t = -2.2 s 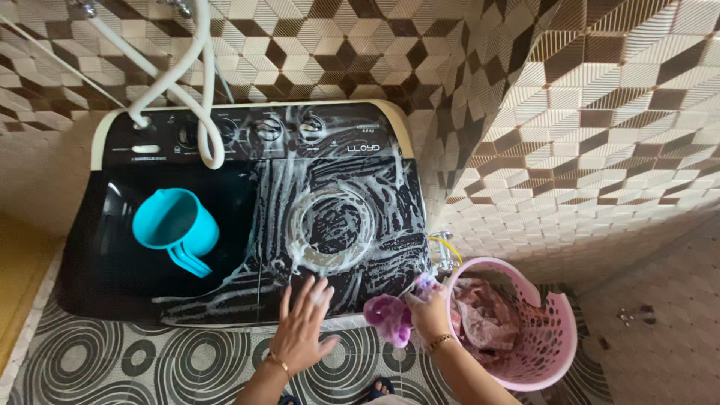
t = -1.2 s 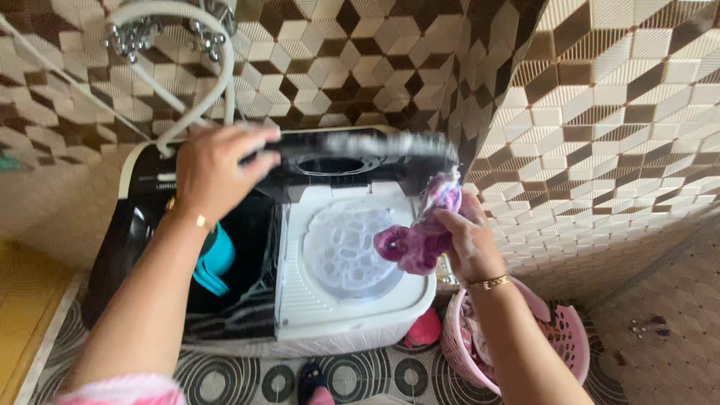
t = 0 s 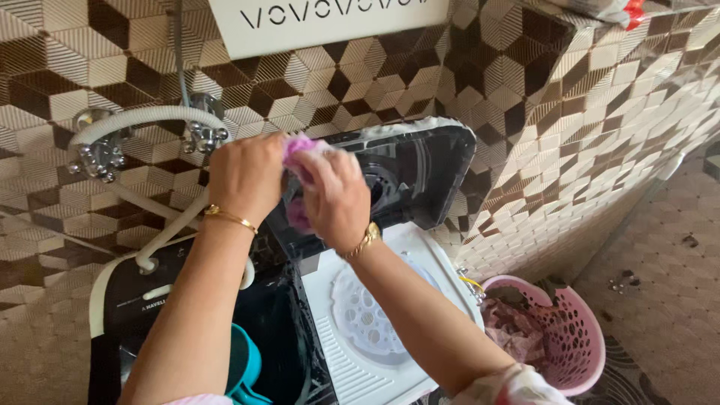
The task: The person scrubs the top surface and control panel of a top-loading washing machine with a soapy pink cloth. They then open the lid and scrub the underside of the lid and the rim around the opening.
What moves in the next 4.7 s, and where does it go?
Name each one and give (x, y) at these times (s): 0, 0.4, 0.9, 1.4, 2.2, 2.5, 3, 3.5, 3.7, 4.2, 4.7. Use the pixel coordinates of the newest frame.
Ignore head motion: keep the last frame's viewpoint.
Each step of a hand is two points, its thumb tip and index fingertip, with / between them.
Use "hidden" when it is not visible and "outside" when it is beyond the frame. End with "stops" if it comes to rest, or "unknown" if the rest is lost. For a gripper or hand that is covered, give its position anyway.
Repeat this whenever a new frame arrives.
soapy pink cloth: (299, 169) (414, 119) (458, 179) (435, 138) (448, 148) (430, 209) (390, 214) (404, 176) (421, 150) (402, 153) (308, 179)
black washing machine lid: (366, 180) (346, 189) (351, 185) (345, 184) (350, 181) (350, 185) (346, 187) (342, 188) (346, 183) (349, 189) (351, 189)
left hand: (281, 149)/(281, 150) (287, 159)/(279, 157) (308, 161)/(294, 158) (332, 139)/(326, 146) (339, 137)/(333, 144) (335, 137)/(334, 144) (334, 138)/(330, 144) (351, 142)/(337, 140) (352, 139)/(339, 141) (296, 144)/(302, 140) (268, 137)/(277, 143)
right hand: (315, 178)/(305, 155) (404, 125)/(405, 113) (467, 140)/(475, 137) (438, 127)/(433, 117) (444, 137)/(460, 120) (429, 185)/(448, 181) (416, 202)/(413, 201) (371, 163)/(390, 138) (425, 147)/(443, 145) (406, 143)/(411, 138) (285, 168)/(303, 169)

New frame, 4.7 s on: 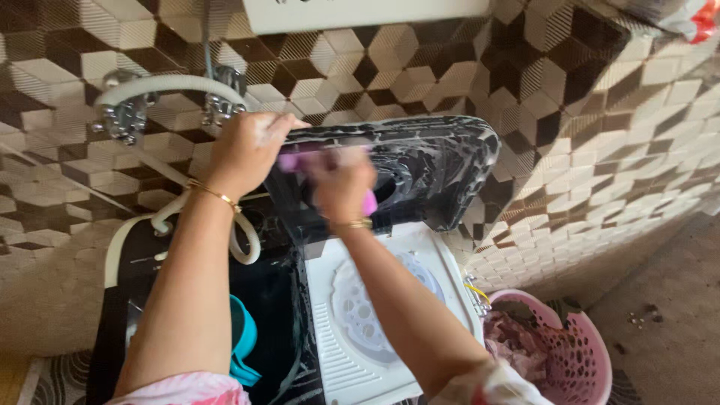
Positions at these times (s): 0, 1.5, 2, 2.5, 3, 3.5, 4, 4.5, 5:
soapy pink cloth: (328, 164) (294, 195) (292, 206) (296, 216) (306, 228) (328, 188) (359, 180) (338, 176) (356, 167)
left hand: (292, 117)/(301, 124) (296, 125)/(311, 130) (296, 129)/(313, 131) (295, 126)/(312, 130) (301, 136)/(290, 132) (291, 147)/(266, 130) (284, 154)/(272, 143) (283, 153)/(268, 142) (283, 155)/(271, 148)
right hand: (306, 151)/(324, 154) (274, 205)/(288, 197) (279, 209)/(291, 206) (284, 217)/(300, 216) (302, 205)/(319, 206) (316, 210)/(309, 193) (373, 174)/(399, 145) (360, 179)/(372, 144) (347, 188)/(354, 161)

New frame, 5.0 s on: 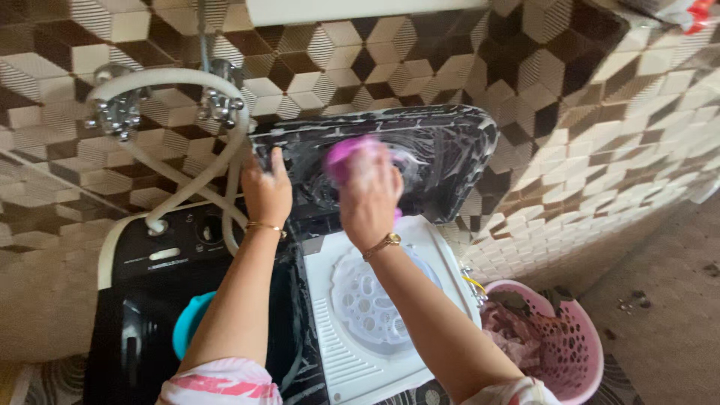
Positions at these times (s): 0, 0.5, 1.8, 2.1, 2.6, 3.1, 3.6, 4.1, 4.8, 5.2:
soapy pink cloth: (354, 161) (404, 178) (407, 162) (387, 203) (368, 218) (360, 218) (354, 157) (376, 148) (395, 208) (392, 210)
left hand: (280, 149)/(268, 142) (291, 152)/(270, 146) (289, 158)/(272, 151) (289, 157)/(274, 153) (290, 160)/(274, 157) (288, 158)/(273, 155) (291, 157)/(276, 154) (289, 156)/(270, 152) (293, 158)/(245, 140) (363, 156)/(363, 132)
right hand: (346, 182)/(353, 154) (404, 167)/(415, 166) (409, 170)/(413, 170) (408, 185)/(413, 185) (391, 197)/(396, 199) (385, 197)/(390, 200) (361, 160)/(360, 152) (364, 156)/(367, 147) (399, 157)/(411, 159) (398, 143)/(412, 132)

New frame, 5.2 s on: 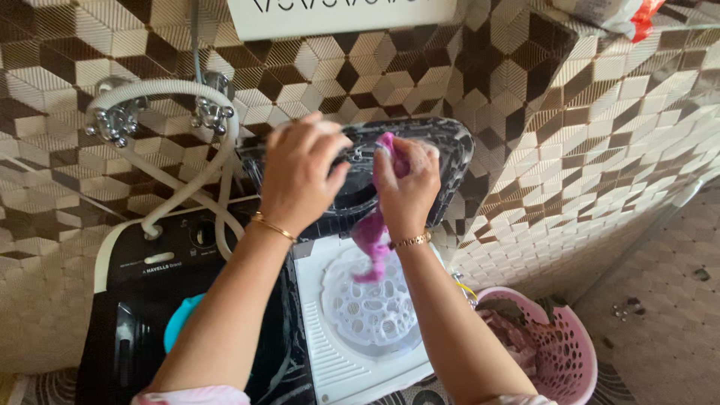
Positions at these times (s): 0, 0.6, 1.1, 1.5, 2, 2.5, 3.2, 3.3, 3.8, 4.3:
soapy pink cloth: (377, 214) (398, 213) (373, 223) (361, 246) (367, 225) (351, 252) (379, 271) (379, 261) (381, 273) (386, 259)
left hand: (348, 163)/(347, 141) (396, 241)/(377, 201) (355, 242)/(361, 236) (363, 236)/(358, 224) (320, 230)/(328, 234) (342, 231)/(341, 217) (381, 246)/(381, 232) (375, 235)/(374, 225) (377, 212)/(381, 216) (383, 185)/(384, 185)
right hand: (381, 151)/(395, 142) (419, 184)/(414, 168) (434, 209)/(427, 195) (374, 247)/(384, 212) (416, 225)/(404, 221) (373, 266)/(368, 264) (405, 224)/(395, 217) (400, 232)/(392, 225) (393, 226)/(391, 207) (400, 192)/(404, 185)

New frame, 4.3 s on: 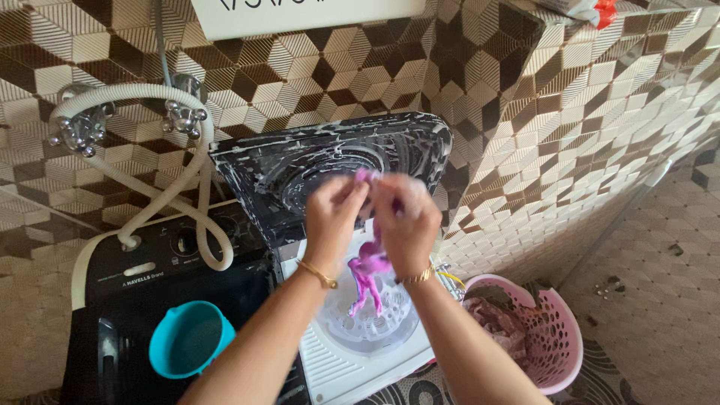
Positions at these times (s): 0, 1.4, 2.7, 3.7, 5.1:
soapy pink cloth: (369, 256) (348, 240) (359, 250) (367, 250) (368, 247)
left hand: (362, 181)/(363, 181) (348, 147)/(340, 121) (353, 143)/(342, 128) (333, 149)/(335, 127) (336, 148)/(335, 127)
right hand: (380, 187)/(384, 180) (358, 143)/(358, 136) (356, 151)/(364, 147) (372, 146)/(365, 146) (373, 147)/(363, 144)

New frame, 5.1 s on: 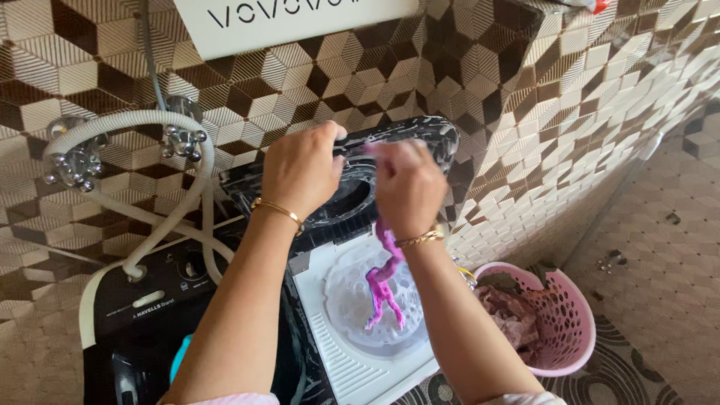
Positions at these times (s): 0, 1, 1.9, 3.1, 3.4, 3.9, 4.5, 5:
soapy pink cloth: (388, 250) (401, 244) (398, 244) (398, 254) (382, 213) (380, 206) (407, 213) (409, 216)
left hand: (341, 155)/(338, 135) (353, 165)/(358, 124) (369, 160)/(342, 145) (373, 145)/(341, 143) (370, 148)/(339, 144) (364, 154)/(340, 140) (373, 151)/(339, 134) (389, 169)/(383, 132)
right hand: (380, 150)/(371, 148) (408, 152)/(410, 137) (397, 150)/(403, 145) (393, 162)/(385, 138) (388, 172)/(394, 138) (398, 165)/(388, 141) (414, 172)/(414, 153) (419, 157)/(416, 144)

